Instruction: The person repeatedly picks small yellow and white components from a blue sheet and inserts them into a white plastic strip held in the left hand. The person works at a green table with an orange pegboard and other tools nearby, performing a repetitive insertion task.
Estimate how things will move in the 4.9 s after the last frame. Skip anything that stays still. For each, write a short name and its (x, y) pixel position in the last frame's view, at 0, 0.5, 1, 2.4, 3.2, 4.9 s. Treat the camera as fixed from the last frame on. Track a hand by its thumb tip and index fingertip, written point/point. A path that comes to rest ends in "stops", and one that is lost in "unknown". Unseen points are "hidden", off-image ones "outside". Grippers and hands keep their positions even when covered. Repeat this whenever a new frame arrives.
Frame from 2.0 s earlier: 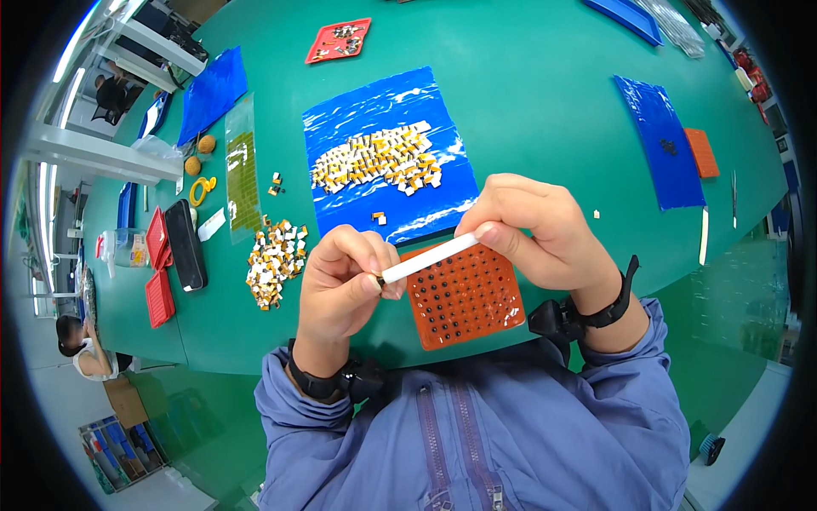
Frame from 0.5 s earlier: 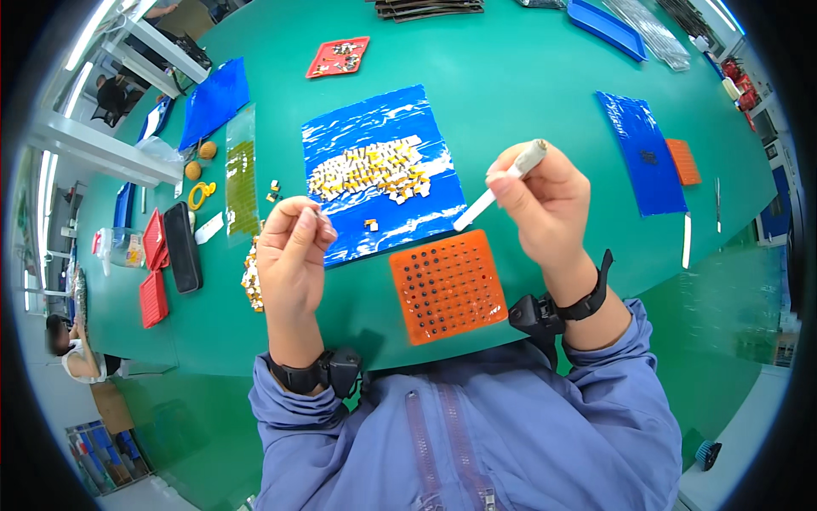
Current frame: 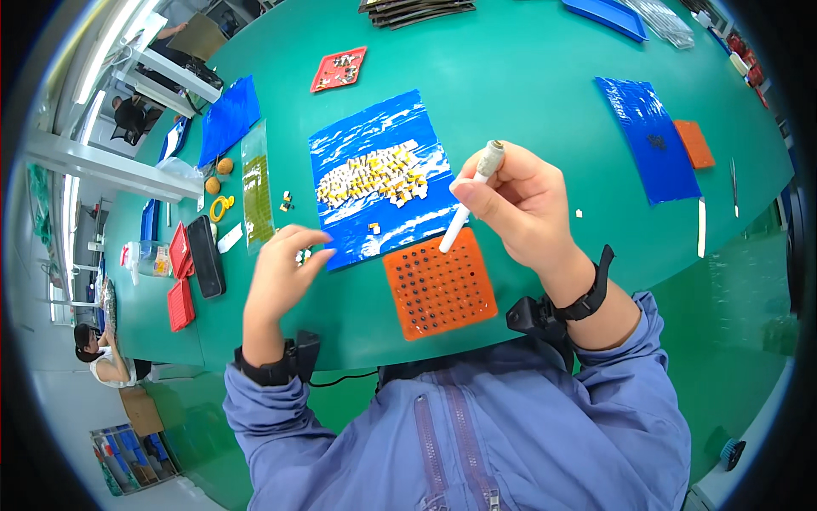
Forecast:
white stick tool with taped handle: (470, 198) (474, 197) (428, 212) (418, 243) (422, 245) (477, 192)
small yellow and white component: (374, 229) (364, 234) (350, 240) (361, 270) (363, 271) hidden
left hand: (328, 253)/(323, 241) (374, 236)/(365, 230) (334, 245)/(338, 243) (347, 264)/(349, 263) (352, 265)/(350, 265) (295, 256)/(288, 248)
right hand: (460, 191)/(467, 187) (462, 196)/(471, 195) (451, 216)/(445, 200) (438, 245)/(432, 224) (439, 237)/(440, 233) (467, 187)/(474, 182)

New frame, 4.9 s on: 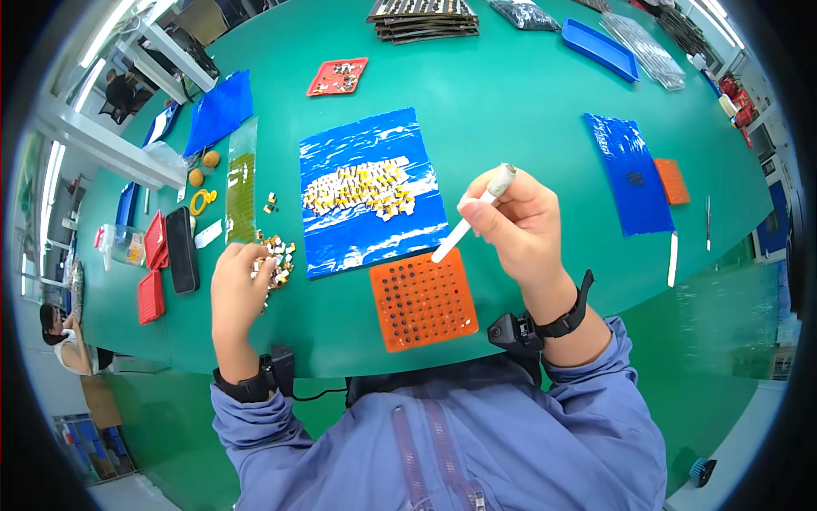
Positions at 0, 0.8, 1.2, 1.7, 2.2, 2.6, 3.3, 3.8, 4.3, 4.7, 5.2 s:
white stick tool with taped handle: (474, 213) (462, 212) (456, 221) (422, 241) (419, 243) (419, 255) stops
small yellow and white component: hidden hidden hidden (352, 263) (354, 266) (356, 280) (358, 273) (357, 270) (355, 270) (358, 269) (358, 263)
left hand: (277, 258)/(271, 249) (375, 218)/(367, 210) (365, 238)/(359, 236) (341, 259)/(340, 254) (344, 265)/(343, 259) (347, 273)/(344, 269) (346, 262)/(346, 261) (344, 261)/(345, 258) (344, 261)/(344, 258) (346, 261)/(345, 260) (349, 254)/(349, 255)
right hand: (465, 207)/(472, 203) (452, 206)/(457, 204) (451, 219)/(459, 213) (440, 248)/(438, 231) (436, 243)/(433, 234) (435, 252)/(435, 242) (437, 256)/(437, 242) (435, 248)/(432, 233) (433, 254)/(432, 238) (436, 251)/(432, 237) (433, 244)/(432, 243)

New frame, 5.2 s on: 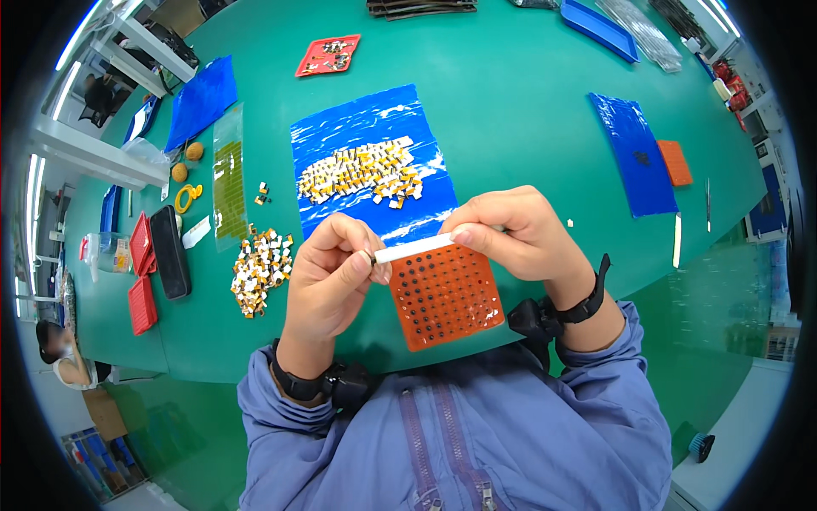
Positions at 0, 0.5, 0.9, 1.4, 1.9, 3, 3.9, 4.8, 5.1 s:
white stick tool with taped handle: (438, 241) (472, 232) (444, 243) (505, 163) (486, 172) (446, 231) (442, 248) stops
small yellow and white component: (373, 259) (385, 239) (399, 247) hidden hidden hidden hidden hidden hidden
small yellow and white component: hidden hidden hidden hidden hidden (363, 257) (379, 282) (372, 281) (369, 270)
left hand: (362, 251)/(361, 251) (374, 228)/(371, 229) (395, 236)/(388, 236) (301, 230)/(303, 230) (362, 207)/(357, 195) (341, 245)/(347, 236) (371, 276)/(363, 267) (366, 277)/(361, 271) (361, 266)/(356, 262)
right hand: (454, 234)/(452, 232) (452, 244)/(470, 235) (424, 261)/(450, 247) (502, 152)/(501, 152) (485, 156)/(487, 165) (466, 238)/(461, 222) (461, 243)/(459, 233) (458, 245)/(455, 237) (457, 246)/(452, 239)

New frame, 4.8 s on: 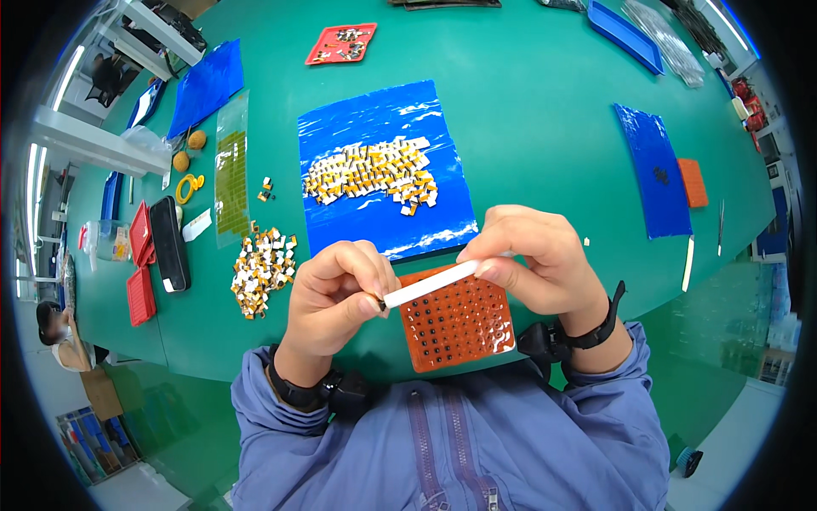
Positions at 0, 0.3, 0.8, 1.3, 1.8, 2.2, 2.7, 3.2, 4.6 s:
white stick tool with taped handle: (452, 275) (452, 272) (472, 267) (466, 259) (523, 221) (517, 213) (522, 227) (459, 252) (449, 270)
small yellow and white component: (382, 305) (379, 293) (397, 253) (403, 260) hidden hidden hidden hidden hidden
small yellow and white component: hidden hidden hidden hidden hidden hidden (375, 215) (362, 273) (377, 297)
left hand: (376, 302)/(370, 293) (370, 288)/(364, 282) (382, 247)/(380, 243) (393, 250)/(393, 244) (278, 253)/(271, 244) (399, 214)/(399, 205) (378, 228)/(385, 204) (344, 265)/(346, 260) (370, 297)/(362, 288)
right hand: (475, 269)/(472, 261) (473, 270)/(468, 262) (449, 274)/(474, 266) (445, 269)/(476, 260) (515, 210)/(521, 210) (509, 199)/(518, 208) (515, 217)/(522, 222) (482, 257)/(477, 238) (471, 266)/(470, 257)

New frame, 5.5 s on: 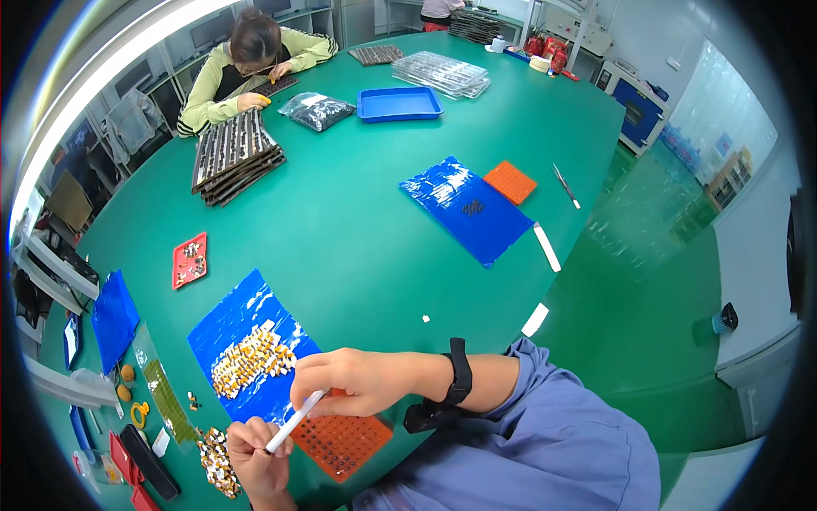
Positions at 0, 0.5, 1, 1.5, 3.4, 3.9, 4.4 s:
white stick tool with taped handle: (299, 415) (296, 411) (293, 389) (294, 339) (306, 403) (307, 404) (307, 412)
left hand: (259, 448)/(257, 443) (260, 432)/(256, 434) (211, 438)/(206, 438) (263, 391)/(255, 385) (260, 446)/(259, 440) (265, 448)/(264, 444) (266, 449)/(265, 445)
right hand: (312, 414)/(307, 408) (312, 405)/(311, 401) (303, 386)/(295, 379) (308, 341)/(297, 339) (323, 397)/(311, 386) (321, 399)/(311, 390) (314, 401)/(311, 397)

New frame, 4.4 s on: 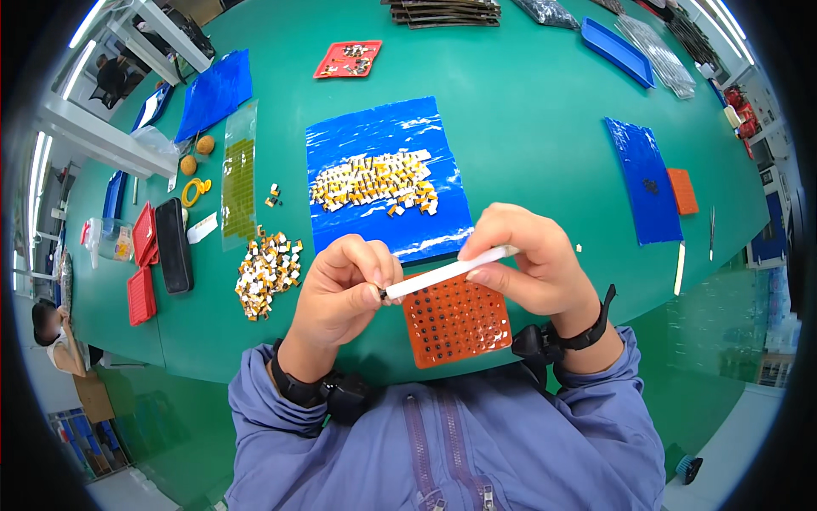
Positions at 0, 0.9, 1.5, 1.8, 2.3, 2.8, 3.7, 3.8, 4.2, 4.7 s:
white stick tool with taped handle: (453, 270) (451, 277) (452, 278) (457, 268) (463, 240) (462, 245) (462, 234) (463, 225) (497, 183) (515, 201)
loose heap of yellow and white components: (268, 272) (268, 272) (268, 272) (268, 272) (268, 272) (269, 279) (240, 305) (239, 309) (239, 301) (239, 301)
left hand: (374, 290)/(369, 283) (378, 299)/(372, 292) (380, 301)/(372, 292) (384, 281)/(375, 277) (275, 248)/(269, 240) (285, 275)/(282, 251) (258, 304)/(263, 287) (251, 298)/(254, 281) (376, 246)/(378, 230) (398, 221)/(387, 217)
right hand: (471, 261)/(470, 255) (471, 275)/(469, 265) (470, 273)/(466, 269) (471, 262)/(468, 261) (479, 238)/(475, 238) (478, 243)/(474, 240) (479, 235)/(474, 230) (483, 229)/(477, 223) (509, 191)/(504, 174) (513, 209)/(523, 199)

